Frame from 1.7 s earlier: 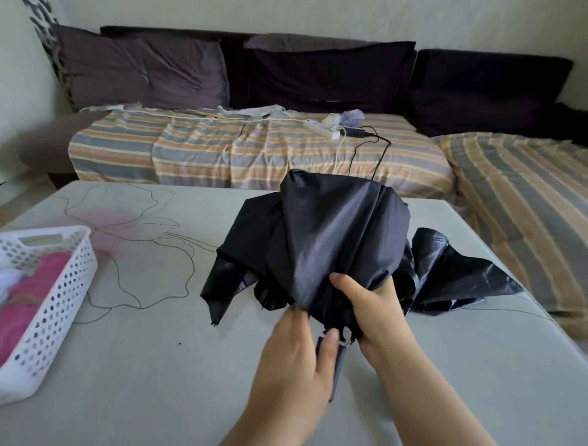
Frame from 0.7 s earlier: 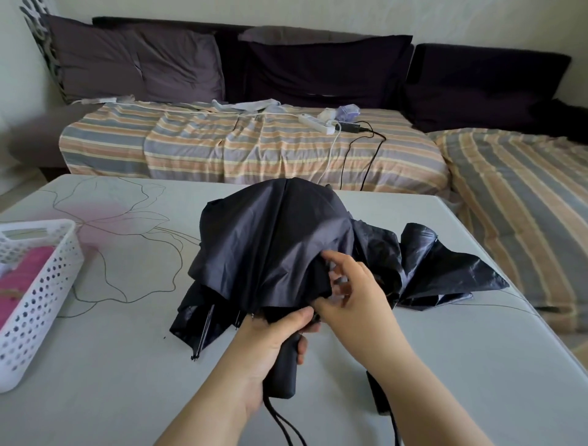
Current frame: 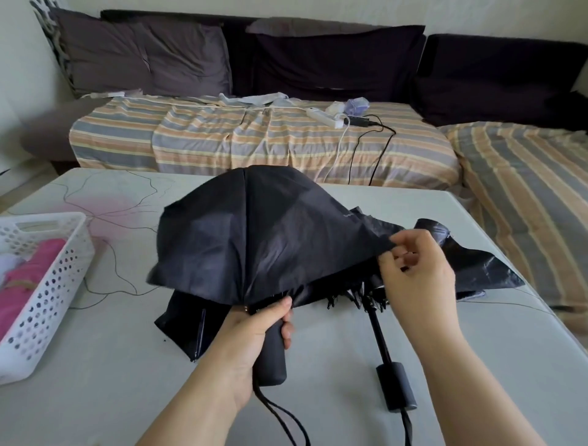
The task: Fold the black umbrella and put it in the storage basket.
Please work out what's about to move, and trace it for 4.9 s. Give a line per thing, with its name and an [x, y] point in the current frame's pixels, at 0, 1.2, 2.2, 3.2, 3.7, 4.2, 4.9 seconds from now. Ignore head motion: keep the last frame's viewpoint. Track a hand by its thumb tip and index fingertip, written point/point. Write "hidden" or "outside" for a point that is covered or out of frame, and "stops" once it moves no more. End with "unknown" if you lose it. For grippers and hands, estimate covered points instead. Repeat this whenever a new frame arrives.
black folding umbrella with UV print: [259, 253] [278, 259] [282, 264] [274, 263] [282, 270] [269, 262] [263, 258]
left hand: [296, 300]/[289, 308] [281, 282]/[300, 324] [273, 319]/[265, 346] [267, 301]/[269, 332] [268, 314]/[263, 345] [260, 297]/[262, 319] [272, 297]/[271, 318]
right hand: [387, 256]/[387, 241] [342, 254]/[332, 227] [393, 242]/[393, 249] [374, 234]/[361, 231] [374, 276]/[370, 277] [397, 235]/[392, 233] [328, 285]/[320, 258]

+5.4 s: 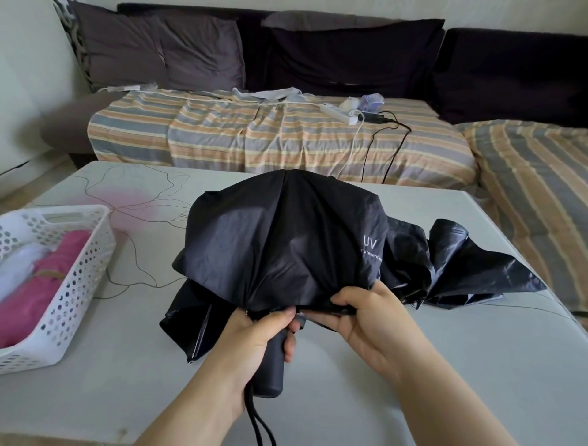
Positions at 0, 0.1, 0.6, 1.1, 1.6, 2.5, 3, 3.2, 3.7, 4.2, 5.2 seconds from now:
black folding umbrella with UV print: [278, 256] [278, 254] [269, 255] [270, 261] [273, 258] [314, 275] [317, 256] [317, 233] [284, 234] [284, 253] [222, 251]
left hand: [294, 309]/[295, 324] [305, 314]/[295, 325] [278, 289]/[275, 301] [241, 268]/[289, 303] [279, 309]/[268, 315] [299, 347]/[287, 354] [311, 325]/[302, 332] [292, 324]/[276, 344] [310, 233]/[309, 157] [325, 229]/[307, 217] [266, 218]/[266, 206]
right hand: [327, 302]/[313, 277] [332, 299]/[321, 276] [342, 299]/[326, 269] [342, 308]/[324, 282] [379, 288]/[391, 223] [394, 229]/[383, 231] [368, 223]/[388, 201] [352, 222]/[380, 187] [292, 255]/[313, 208] [309, 272]/[349, 202] [342, 265]/[338, 249]

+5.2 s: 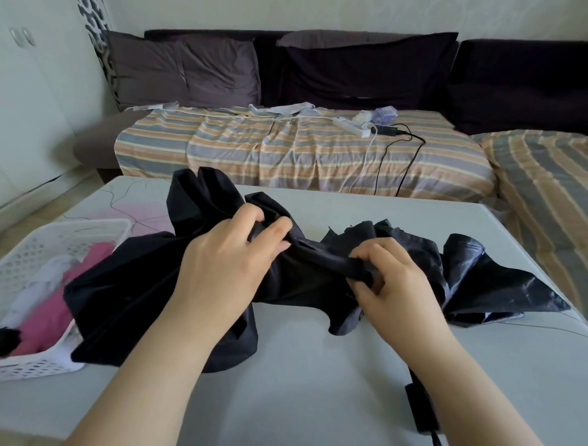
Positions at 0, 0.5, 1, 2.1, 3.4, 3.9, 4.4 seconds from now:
black folding umbrella with UV print: [234, 267] [231, 277] [236, 295] [237, 297] [239, 289] stops
left hand: [276, 236]/[277, 224] [285, 257]/[272, 243] [306, 289]/[276, 262] [306, 305]/[308, 272] [286, 289]/[272, 269] [271, 281]/[257, 274] [282, 293]/[261, 281]
right hand: [351, 281]/[347, 266] [339, 278]/[324, 275] [313, 305]/[321, 309] [300, 315]/[297, 283] [322, 328]/[324, 321] [361, 306]/[367, 281] [384, 322]/[371, 323]

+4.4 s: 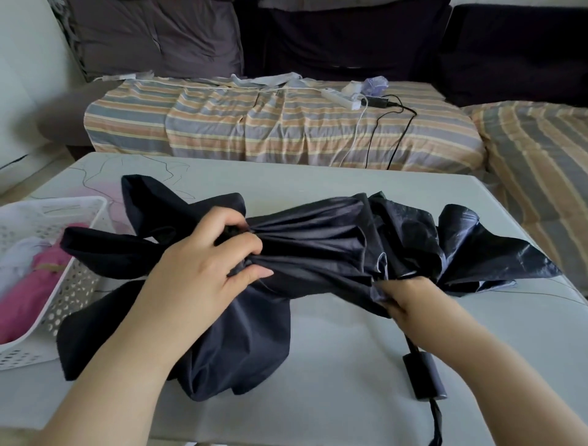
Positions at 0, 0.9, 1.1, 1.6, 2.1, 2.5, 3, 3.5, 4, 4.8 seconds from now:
black folding umbrella with UV print: [230, 269] [231, 273] [230, 272] [234, 273] [237, 273] [240, 274] [239, 275] [240, 276] [231, 272] [223, 272]
left hand: [278, 266]/[253, 256] [268, 268]/[267, 260] [273, 267]/[266, 261] [262, 264]/[263, 264] [268, 269]/[271, 262] [269, 272]/[276, 243] [269, 271]/[272, 253] [267, 270]/[273, 258] [257, 257]/[256, 248] [236, 250]/[240, 245]
right hand: [383, 294]/[370, 296] [363, 287]/[341, 271] [348, 294]/[331, 274] [342, 281]/[342, 275] [321, 278]/[319, 253] [309, 267]/[278, 250] [318, 277]/[315, 248] [309, 267]/[305, 270] [368, 265]/[373, 257] [380, 275]/[363, 274]

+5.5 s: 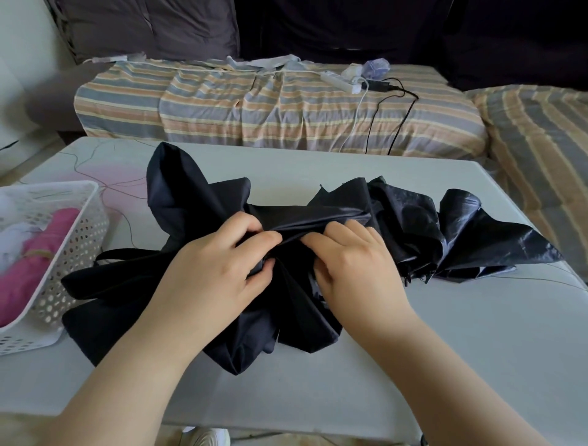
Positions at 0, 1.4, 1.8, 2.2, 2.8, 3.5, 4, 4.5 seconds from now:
left hand: [266, 260]/[273, 244] [277, 265]/[278, 247] [264, 249]/[268, 246] [246, 238]/[250, 233] [257, 250]/[262, 253] [258, 255]/[266, 262] [244, 243]/[247, 249] [246, 246]/[261, 250]
right hand: [326, 257]/[309, 245] [293, 251]/[292, 256] [287, 268]/[274, 261] [345, 256]/[350, 258] [331, 279]/[356, 278] [336, 265]/[366, 271] [359, 270]/[370, 254] [370, 320]/[350, 304]

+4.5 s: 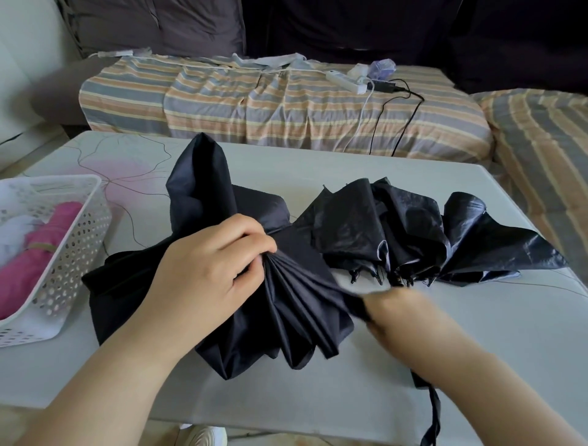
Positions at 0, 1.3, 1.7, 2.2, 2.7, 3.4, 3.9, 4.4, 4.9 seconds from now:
black folding umbrella with UV print: [239, 267] [224, 269] [240, 221] [247, 235] [263, 211] [252, 219] [242, 221] [228, 217] [242, 222]
left hand: [249, 245]/[265, 249] [270, 281]/[268, 257] [264, 275]/[243, 238] [303, 323]/[305, 261] [225, 264]/[249, 194] [258, 264]/[280, 203] [287, 269]/[283, 224] [269, 246]/[257, 230] [281, 255]/[280, 221]
right hand: [372, 322]/[353, 306] [260, 273]/[250, 255] [267, 256]/[296, 256] [295, 267]/[309, 270] [268, 252]/[296, 245] [254, 266]/[292, 259] [288, 276]/[293, 254] [335, 248]/[342, 241] [323, 257]/[280, 229]

